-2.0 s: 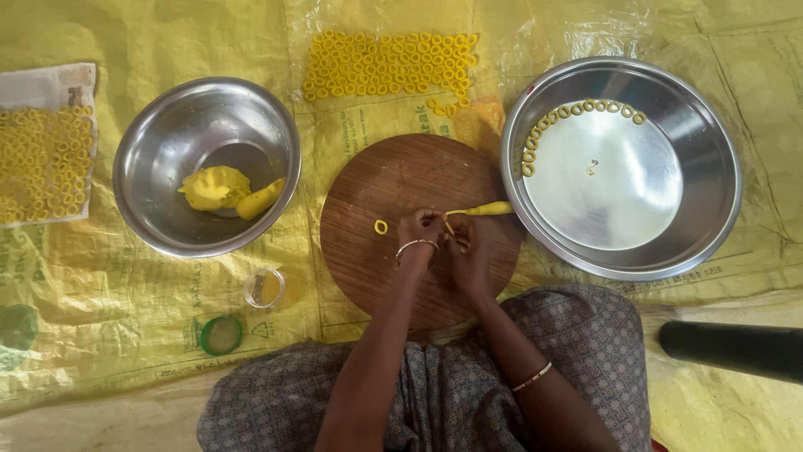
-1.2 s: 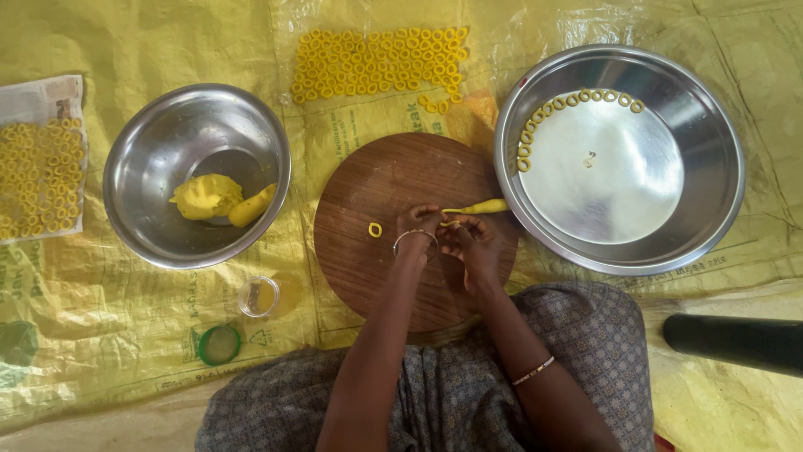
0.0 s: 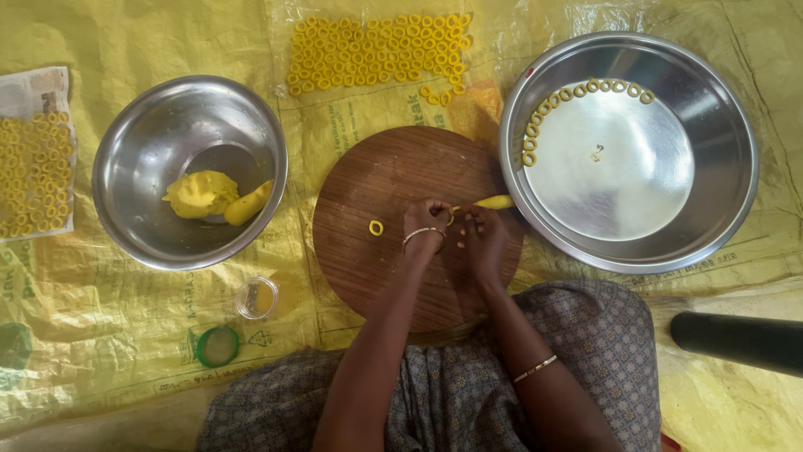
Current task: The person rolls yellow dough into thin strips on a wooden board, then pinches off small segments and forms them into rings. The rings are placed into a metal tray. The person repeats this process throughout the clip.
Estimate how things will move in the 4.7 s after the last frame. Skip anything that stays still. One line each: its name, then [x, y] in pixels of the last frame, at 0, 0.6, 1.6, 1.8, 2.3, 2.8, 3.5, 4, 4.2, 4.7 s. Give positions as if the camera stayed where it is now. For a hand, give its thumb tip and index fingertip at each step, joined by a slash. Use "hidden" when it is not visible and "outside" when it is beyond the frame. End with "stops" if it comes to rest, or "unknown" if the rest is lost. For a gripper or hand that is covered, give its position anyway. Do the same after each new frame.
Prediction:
small yellow dough ring: [449, 217] hidden [383, 249] [384, 255] [374, 253] [374, 254] [384, 247] [425, 220] [461, 207] [535, 180]
left hand: [449, 210]/[448, 208] [440, 213]/[438, 205] [381, 234]/[386, 228] [384, 237]/[392, 234] [378, 244]/[383, 233] [379, 240]/[382, 236] [381, 238]/[385, 236] [404, 242]/[395, 214] [407, 243]/[399, 227] [406, 245]/[406, 233]
right hand: [465, 217]/[463, 209] [451, 218]/[449, 208] [401, 244]/[394, 238] [402, 247]/[396, 241] [399, 257]/[394, 248] [392, 257]/[390, 243] [400, 244]/[397, 240] [443, 220]/[442, 212] [550, 173]/[550, 164] [549, 179]/[549, 176]

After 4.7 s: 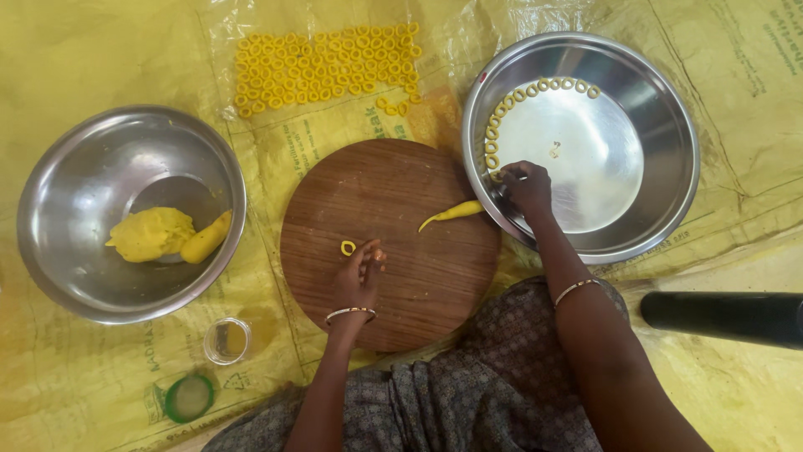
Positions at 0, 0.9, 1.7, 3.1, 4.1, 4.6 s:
small yellow dough ring: [348, 247] [348, 247] [365, 243] [398, 236] [511, 188] [497, 188]
left hand: [379, 254]/[377, 241] [341, 251]/[341, 239] [362, 242]/[359, 239] [391, 237]/[392, 228] [390, 235]/[383, 222] [388, 235]/[379, 218]
right hand: [505, 175]/[505, 172] [516, 165]/[511, 161] [410, 238]/[403, 220] [405, 236]/[403, 229] [521, 183]/[516, 184] [519, 176]/[513, 170]

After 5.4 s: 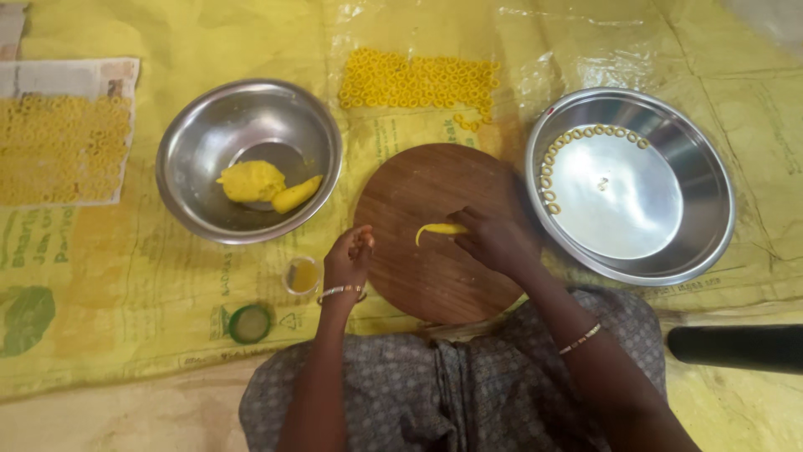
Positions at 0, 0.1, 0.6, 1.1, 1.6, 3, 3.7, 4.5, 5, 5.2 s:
tapered yellow dough strip: [448, 229] [439, 232] [441, 230] [437, 233] [441, 233] [456, 230] [454, 224] [452, 216] [455, 214] [459, 225]
left hand: [371, 239]/[369, 225] [367, 228]/[361, 218] [399, 226]/[395, 210] [413, 242]/[413, 233] [404, 250]/[413, 235] [396, 220]/[394, 215] stops
right hand: [460, 243]/[455, 222] [457, 241]/[447, 227] [461, 235]/[447, 218] [459, 239]/[444, 223] [452, 244]/[450, 211] [424, 280]/[434, 239] [422, 264]/[431, 225] [423, 243]/[433, 205] [427, 237]/[435, 202] [435, 259]/[441, 222]

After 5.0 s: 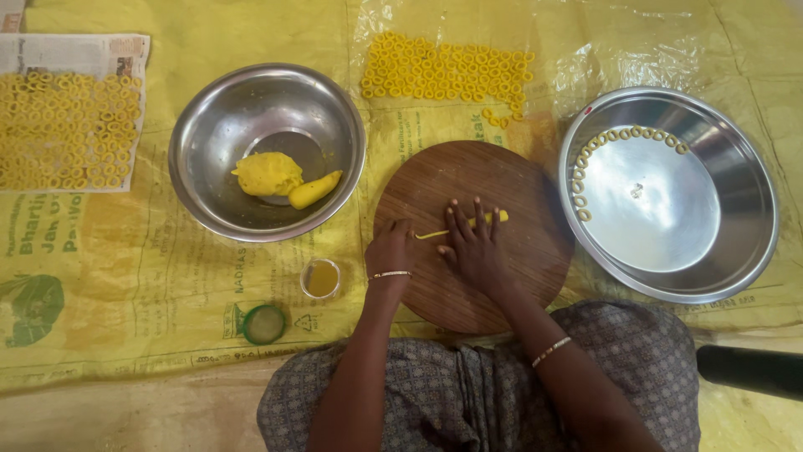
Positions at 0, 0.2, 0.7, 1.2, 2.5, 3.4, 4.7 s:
tapered yellow dough strip: [472, 222] [476, 234] [476, 226] [476, 223] [477, 215] [485, 231] [485, 232]
right hand: [441, 246]/[451, 209] [451, 270]/[457, 232] [452, 253]/[454, 216] [451, 246]/[456, 210] [445, 238]/[461, 201] [463, 267]/[474, 230] [487, 257]/[493, 224]

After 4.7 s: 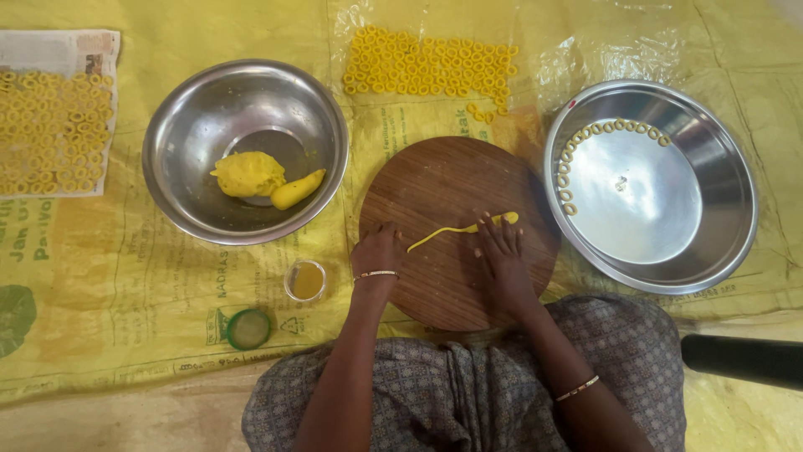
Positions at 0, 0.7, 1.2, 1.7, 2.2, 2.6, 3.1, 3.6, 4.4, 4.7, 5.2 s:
tapered yellow dough strip: [473, 227] [470, 228] [468, 221] [468, 212] [471, 212] [479, 223] [480, 213] [481, 214] [485, 217] stops
left hand: [399, 237]/[395, 233] [402, 235]/[396, 236] [400, 237]/[396, 236] [400, 236]/[395, 237] [400, 236]/[397, 237] [401, 246]/[399, 232] [410, 233]/[407, 221] [424, 231]/[423, 230] [423, 220]/[426, 240] [433, 231]/[427, 228] [433, 225]/[435, 226]
right hand: [475, 253]/[480, 220] [459, 266]/[475, 224] [454, 253]/[473, 210] [456, 230]/[473, 192] [461, 228]/[477, 189] [468, 259]/[486, 218] [491, 235]/[490, 216] [433, 262]/[429, 252] [435, 247]/[435, 243] [444, 251]/[442, 246] [454, 239]/[449, 232]

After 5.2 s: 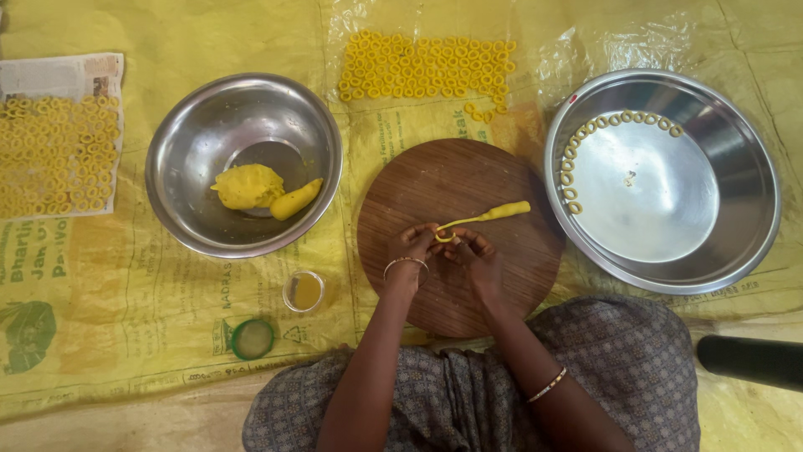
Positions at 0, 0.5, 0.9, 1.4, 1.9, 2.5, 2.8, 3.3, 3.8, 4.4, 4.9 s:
small yellow dough ring: [444, 235] [442, 237] [441, 240] hidden hidden [426, 235] [414, 240] stops
left hand: [434, 226]/[437, 227] [438, 229]/[439, 229] [443, 233]/[443, 232] [437, 234]/[430, 223] [422, 232]/[423, 224] [423, 227]/[425, 223] [412, 235]/[412, 234] [435, 242]/[435, 226] [464, 227]/[459, 225] [463, 220]/[460, 224] [472, 226]/[464, 228]
right hand: [455, 239]/[452, 232] [452, 236]/[447, 233] [451, 238]/[446, 232] [446, 246]/[440, 229] [443, 242]/[438, 230] [438, 236]/[438, 228] [475, 229]/[473, 219] [496, 242]/[495, 232] [481, 247]/[482, 235] [472, 249]/[474, 237] [485, 242]/[479, 235]

